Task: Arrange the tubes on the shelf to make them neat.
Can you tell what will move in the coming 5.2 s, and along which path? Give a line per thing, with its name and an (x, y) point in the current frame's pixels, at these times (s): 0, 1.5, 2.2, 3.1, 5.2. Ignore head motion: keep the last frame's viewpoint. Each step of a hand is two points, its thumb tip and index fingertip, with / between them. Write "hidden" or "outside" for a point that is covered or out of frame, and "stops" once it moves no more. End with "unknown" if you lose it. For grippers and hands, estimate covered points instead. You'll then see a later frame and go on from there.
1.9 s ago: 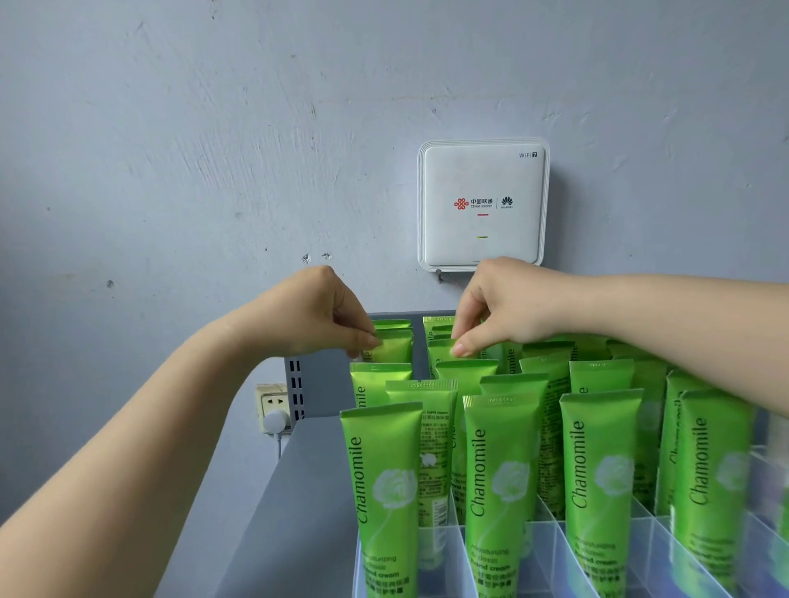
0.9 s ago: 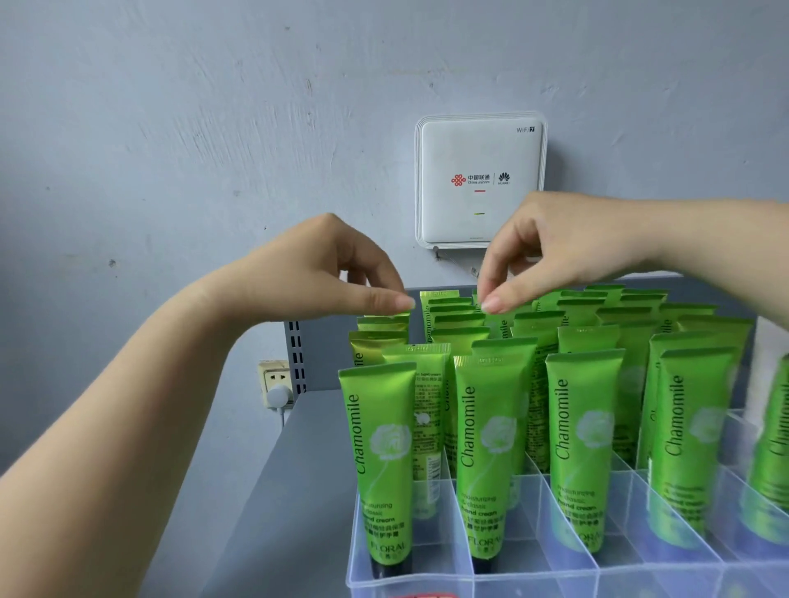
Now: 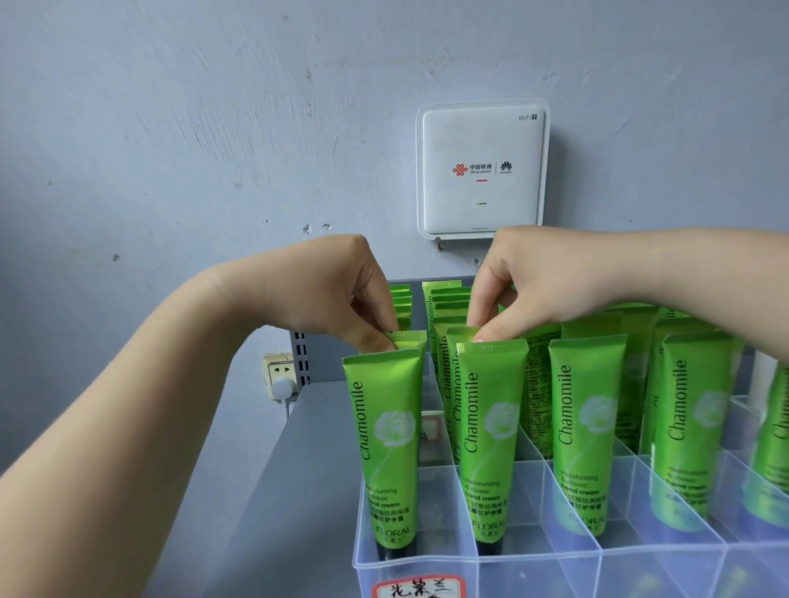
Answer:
green chamomile tube: (464, 401) (464, 383) stops
left hand: (394, 351)/(393, 348) (480, 267)/(480, 267) (504, 258)/(504, 251) (492, 292)/(497, 292) unknown
right hand: (459, 343)/(468, 340) (538, 258)/(543, 256) (600, 264)/(593, 259) (548, 290)/(540, 286) (589, 310)/(579, 303)

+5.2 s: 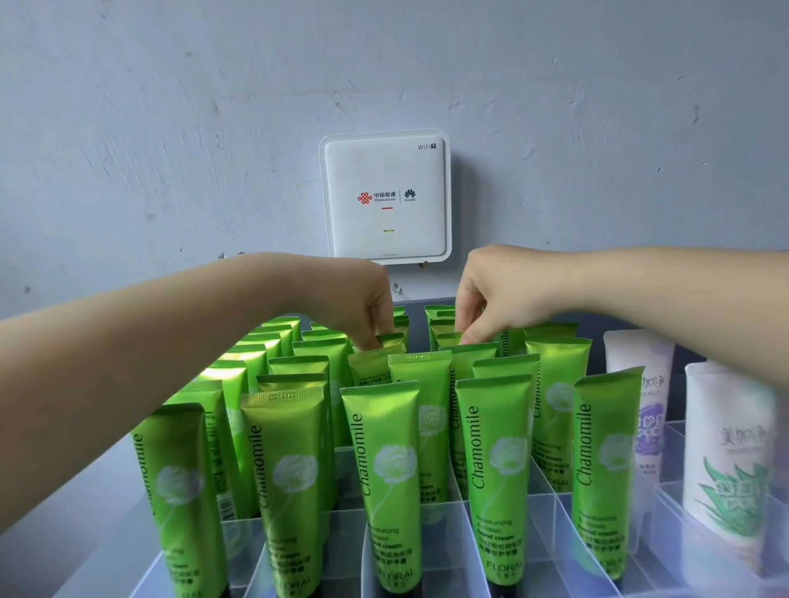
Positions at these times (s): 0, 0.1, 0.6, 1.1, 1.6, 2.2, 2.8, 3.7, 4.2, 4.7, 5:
green chamomile tube: (427, 432) (427, 432) (427, 432) (427, 432) (425, 434) (393, 426) (383, 422) stops
green chamomile tube: (510, 407) (510, 407) (510, 407) (510, 407) (491, 418) (467, 420) (473, 413) stops
green chamomile tube: hidden (375, 373) (375, 373) (374, 374) (374, 374) (374, 374) (374, 374) (374, 374) (374, 374) (383, 361) (385, 360)
right hand: (452, 342)/(449, 335) (452, 341)/(450, 336) (453, 342)/(451, 331) (471, 315)/(484, 311) (474, 371)/(477, 367) (460, 371)/(458, 370) (461, 330)/(467, 333) (478, 395)/(480, 383) (477, 384)/(481, 371) (495, 334)/(503, 334) (497, 326)/(504, 326)

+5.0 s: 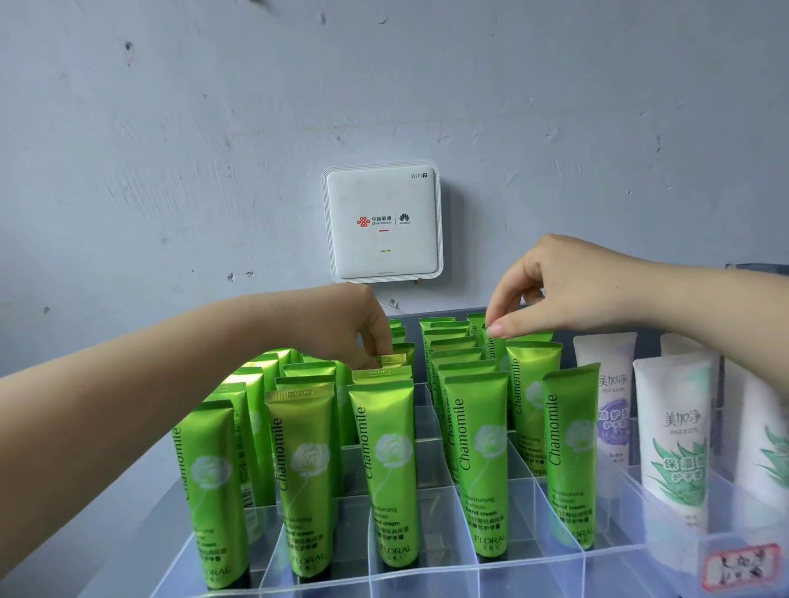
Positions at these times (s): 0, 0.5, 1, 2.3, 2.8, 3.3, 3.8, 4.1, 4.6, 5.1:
green chamomile tube: (571, 456) (571, 456) (571, 456) (571, 456) (571, 456) (571, 456) (571, 456) (567, 454) (554, 451) (558, 468)
green chamomile tube: (531, 404) (531, 404) (531, 404) (531, 404) (531, 404) (531, 404) (537, 398) (532, 401) (536, 407) (571, 393)
left hand: (381, 364)/(394, 360) (410, 325)/(407, 326) (465, 293)/(466, 290) (487, 322)/(479, 324) (442, 281)/(435, 290) (456, 282)/(451, 292) (535, 358)/(529, 344) (532, 359)/(526, 350) (532, 352)/(525, 349) (512, 312)/(514, 312)
right hand: (479, 332)/(485, 331) (538, 298)/(542, 300) (568, 313)/(575, 310) (524, 340)/(524, 335) (506, 342)/(506, 338) (516, 341)/(507, 333) (567, 336)/(578, 338) (558, 370)/(555, 364) (543, 380)/(541, 375) (582, 356)/(574, 346)

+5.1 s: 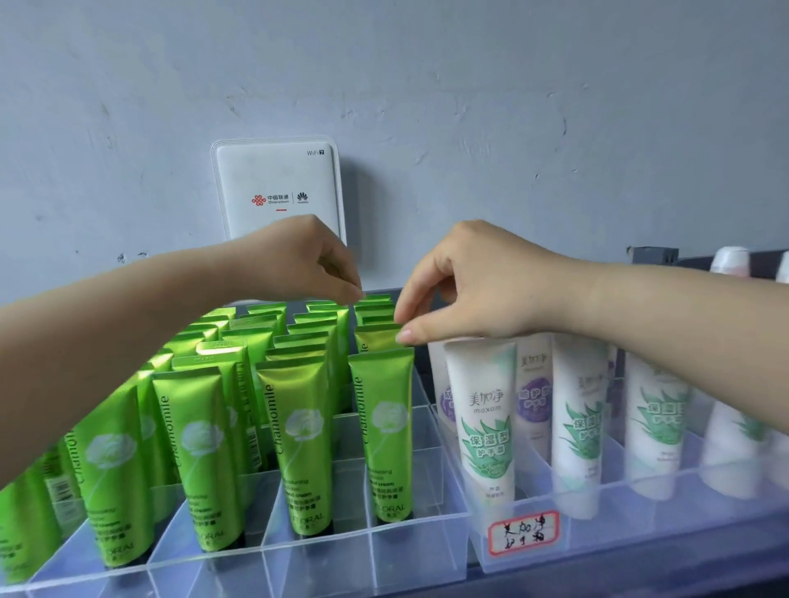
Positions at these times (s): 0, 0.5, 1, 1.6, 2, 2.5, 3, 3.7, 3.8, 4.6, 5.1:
white aloe tube: (579, 422) (579, 422) (579, 419) (557, 418) stops
white aloe tube: (657, 417) (657, 417) (657, 417) (657, 417) (657, 417) (657, 417) (657, 417) (650, 405) (643, 406) (614, 409) (618, 411)
white aloe tube: (737, 425) (737, 425) (737, 425) (737, 425) (737, 425) (737, 425) (737, 425) (748, 403) (746, 403) (734, 395) (760, 391)
white and purple tube: (446, 395) (446, 395) (446, 395) (446, 395) (446, 395) (454, 369) (464, 372) (494, 390) stops
white and purple tube: (534, 392) (534, 392) (534, 392) (534, 392) (534, 392) (522, 378) (517, 378) (560, 382) stops
left hand: (362, 294)/(362, 295) (520, 316)/(496, 289) (507, 363)/(487, 343) (491, 369)/(482, 355) (476, 283)/(467, 279) (456, 329)/(448, 314) (462, 337)/(453, 328) (692, 323)/(664, 306) (697, 342)/(673, 319) (668, 359)/(619, 335) outside/(695, 303)
right hand: (391, 339)/(389, 329) (561, 333)/(548, 315) (575, 372)/(549, 340) (551, 368)/(535, 342) (532, 288)/(534, 288) (510, 335)/(504, 327) (506, 331)/(495, 318) (735, 335)/(703, 320) (747, 350)/(718, 331) (705, 350)/(679, 335) outside/(759, 305)

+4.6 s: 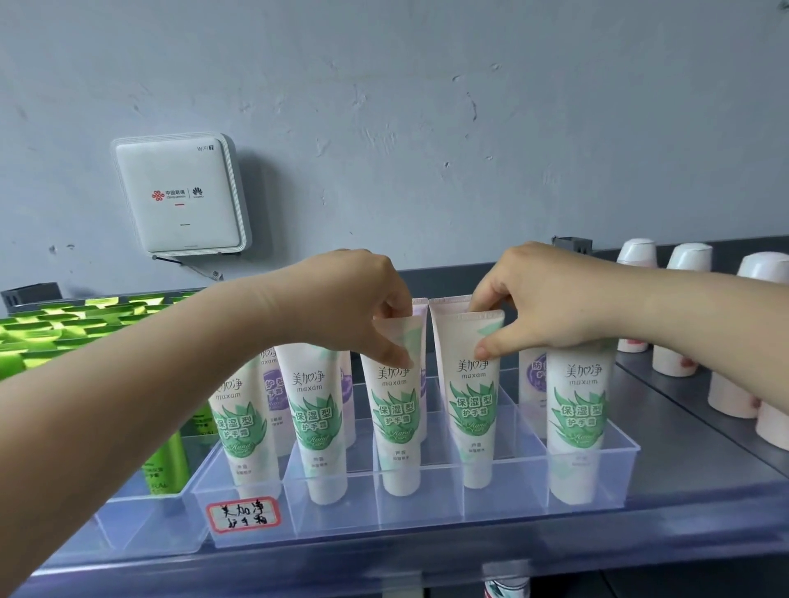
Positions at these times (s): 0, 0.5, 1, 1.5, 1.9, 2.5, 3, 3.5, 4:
white aloe tube: (577, 415) (578, 409) (551, 385) (549, 392) stops
white and purple tube: (417, 370) (417, 370) (417, 370) (417, 370) (411, 366) (387, 365) stops
white and purple tube: (450, 367) (450, 367) (450, 367) (450, 367) (453, 353) (445, 355) (450, 355) (456, 352) (456, 354)
white and purple tube: (534, 374) (534, 374) (534, 374) (534, 374) (534, 374) (534, 374) (534, 374) (535, 348) (510, 351)
left hand: (421, 361)/(400, 335) (484, 343)/(456, 306) (491, 336)/(488, 315) (466, 265)/(453, 264) (408, 324)/(410, 310) (396, 322)/(395, 310) (400, 325)/(394, 315) (448, 297)/(443, 289) (447, 300)/(444, 295)
right hand: (461, 353)/(453, 337) (515, 332)/(511, 310) (545, 341)/(543, 328) (523, 294)/(523, 290) (458, 314)/(450, 307) (447, 320)/(444, 307) (449, 314)/(450, 303) (534, 311)/(531, 306) (508, 308)/(502, 300)

